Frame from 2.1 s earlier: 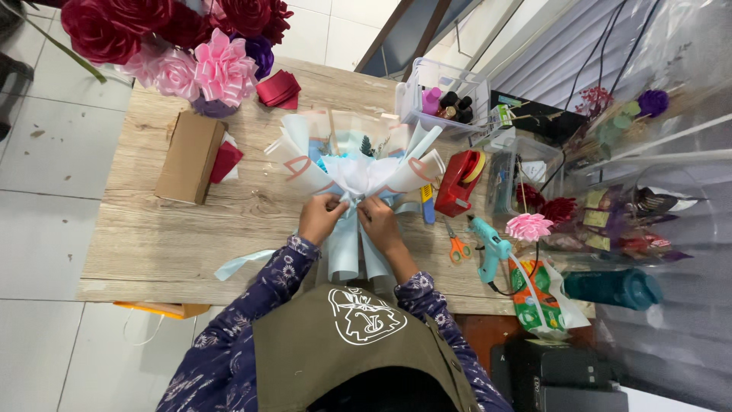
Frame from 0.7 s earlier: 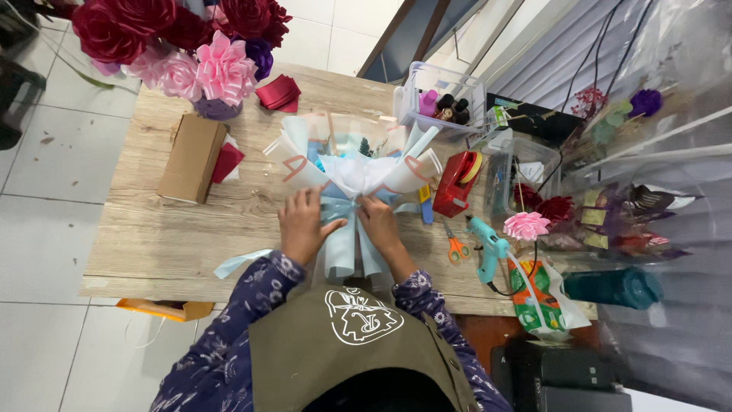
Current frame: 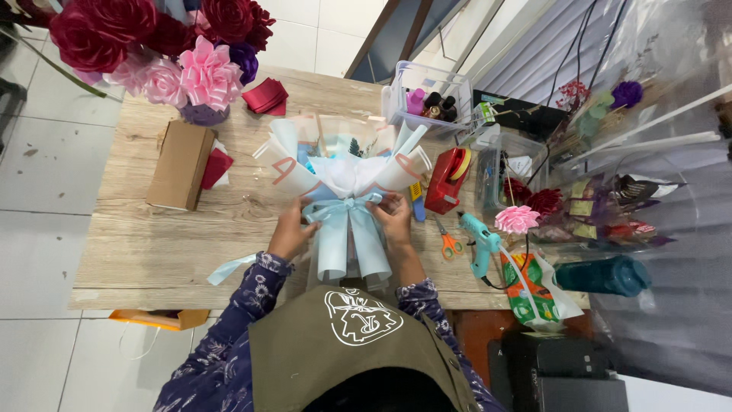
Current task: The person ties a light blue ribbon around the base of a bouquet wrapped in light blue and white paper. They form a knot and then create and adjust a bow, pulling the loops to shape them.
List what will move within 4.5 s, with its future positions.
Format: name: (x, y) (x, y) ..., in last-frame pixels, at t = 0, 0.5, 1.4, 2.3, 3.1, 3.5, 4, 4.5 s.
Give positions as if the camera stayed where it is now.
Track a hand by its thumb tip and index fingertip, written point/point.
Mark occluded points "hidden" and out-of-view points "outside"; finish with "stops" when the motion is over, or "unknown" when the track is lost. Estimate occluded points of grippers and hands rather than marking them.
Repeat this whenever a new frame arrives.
light blue satin ribbon: (348, 205) (348, 205) (346, 206) (363, 210) stops
left hand: (319, 224)/(310, 199) (318, 202)/(315, 200) (294, 206)/(289, 208) (359, 206)/(360, 204) (357, 203)/(356, 198) (355, 216)/(361, 205) (355, 207)/(358, 202) (354, 205)/(357, 200)
right hand: (365, 202)/(384, 194) (367, 202)/(375, 200) (374, 199)/(378, 203) (368, 207)/(377, 212) (387, 205)/(382, 194) (368, 206)/(372, 202) (376, 197)/(379, 196) (374, 198)/(378, 201)

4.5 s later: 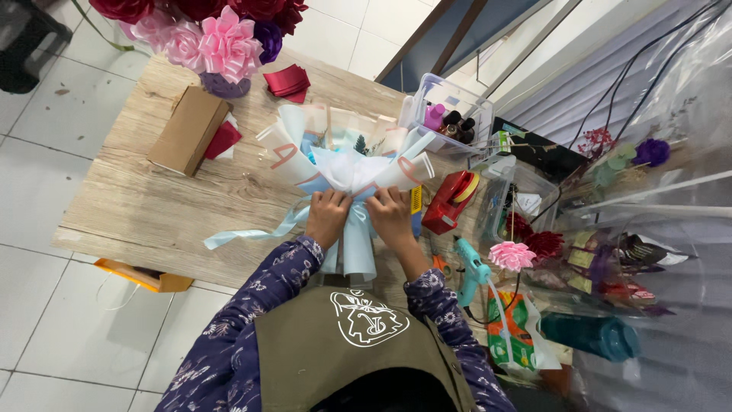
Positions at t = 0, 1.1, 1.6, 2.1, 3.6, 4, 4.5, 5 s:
light blue satin ribbon: (357, 206) (347, 202) stops
left hand: (347, 204)/(351, 200) (333, 210)/(332, 201) (333, 239)/(329, 248) (333, 195)/(342, 192) (332, 204)/(327, 197) (345, 200)/(346, 196) (345, 193)/(343, 194) (336, 196)/(336, 195)
right hand: (368, 201)/(371, 205) (371, 212)/(378, 210) (391, 206)/(395, 201) (362, 214)/(364, 199) (353, 215)/(368, 197) (340, 227)/(340, 217) (341, 231)/(341, 223) (341, 231)/(338, 225)

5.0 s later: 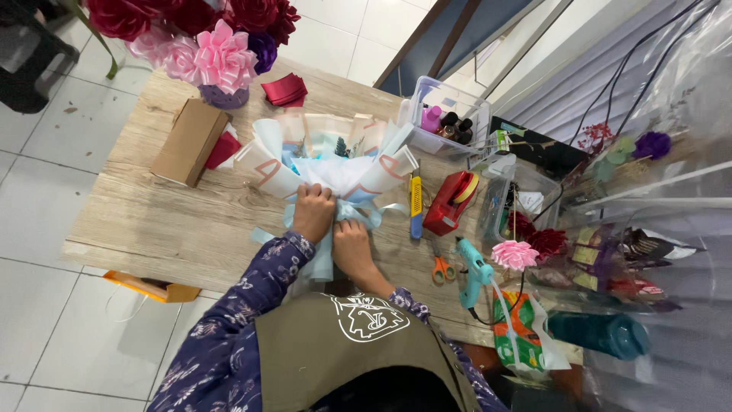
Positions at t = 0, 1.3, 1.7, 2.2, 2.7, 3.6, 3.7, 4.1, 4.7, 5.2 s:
light blue satin ribbon: (344, 209) (331, 214) (331, 209) (323, 212) (335, 206) (341, 205) (341, 206) (342, 207) (344, 210) (337, 207)
left hand: (333, 202)/(333, 200) (339, 260)/(340, 263) (321, 245)/(317, 223) (303, 231)/(311, 223) (324, 207)/(329, 200) (331, 203)/(331, 203) (332, 204)/(332, 204) (333, 206)/(333, 203) (336, 210)/(336, 204) (333, 226)/(320, 210)
right hand: (339, 237)/(336, 230) (358, 216)/(367, 205) (360, 256)/(384, 230) (372, 265)/(373, 261) (368, 200)/(372, 199) (349, 223)/(352, 224) (349, 222)/(352, 225) (353, 227)/(356, 229) (358, 235)/(360, 239) (358, 222)/(377, 203)

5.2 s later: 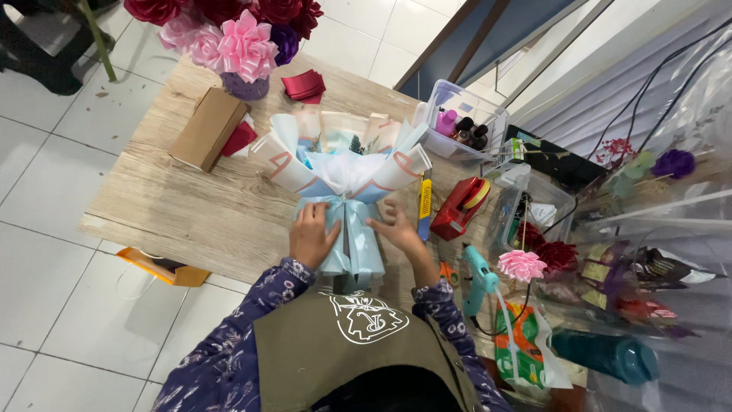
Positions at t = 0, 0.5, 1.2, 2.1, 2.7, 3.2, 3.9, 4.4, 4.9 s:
left hand: (340, 223)/(328, 206) (334, 243)/(338, 227) (322, 219)/(318, 214) (343, 207)/(345, 202) (345, 201)/(346, 198) (347, 203)/(346, 201) (343, 208)/(343, 204) (338, 215)/(342, 198) (290, 227)/(286, 211)
right hand: (365, 220)/(385, 204) (368, 185)/(363, 187) (387, 189)/(384, 180) (349, 224)/(351, 218) (344, 231)/(349, 222) (341, 233)/(349, 225) (341, 233)/(347, 226) (352, 224)/(351, 220) (376, 236)/(388, 215)

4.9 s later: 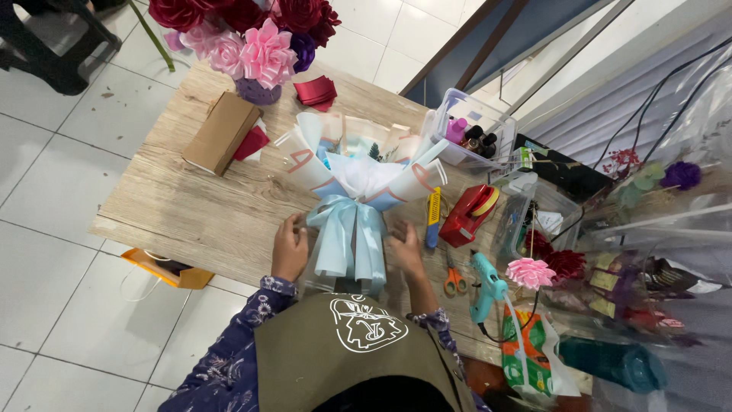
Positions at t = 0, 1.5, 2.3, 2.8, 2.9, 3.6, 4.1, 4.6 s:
left hand: (303, 230)/(300, 214) (353, 207)/(354, 201) (355, 200)/(356, 199) (355, 210)/(356, 207) (356, 209)/(354, 206) (355, 199)/(356, 201) (355, 199)/(357, 197) (352, 200)/(356, 204)
right hand: (388, 240)/(400, 219) (377, 213)/(374, 207) (364, 216)/(364, 217) (366, 212)/(366, 217) (363, 213)/(366, 217) (349, 228)/(366, 219) (350, 231)/(367, 217) (358, 233)/(370, 214)

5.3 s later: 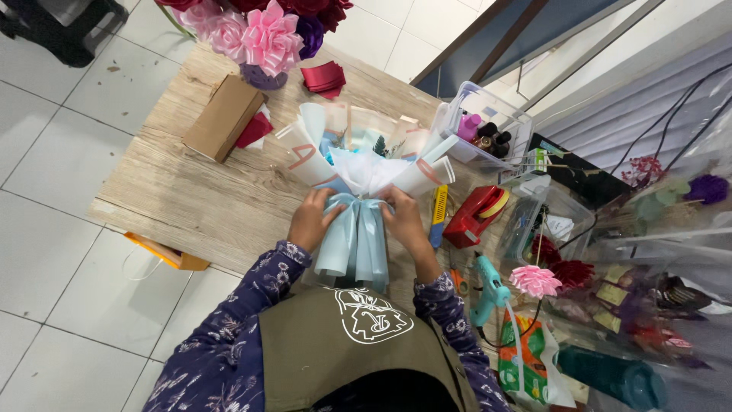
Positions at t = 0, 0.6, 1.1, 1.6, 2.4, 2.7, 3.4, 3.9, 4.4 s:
left hand: (345, 206)/(335, 193) (339, 198)/(337, 196) (343, 198)/(341, 197) (336, 196)/(338, 195) (338, 229)/(347, 206) (342, 229)/(352, 206) (336, 225)/(350, 205) (356, 222)/(359, 206) (363, 240)/(360, 215)
right hand: (378, 204)/(378, 197) (381, 203)/(374, 202) (380, 200)/(378, 198) (386, 206)/(379, 201) (359, 202)/(364, 199) (359, 200)/(360, 199) (363, 195)/(362, 197) (366, 216)/(361, 203) (377, 214)/(384, 211)

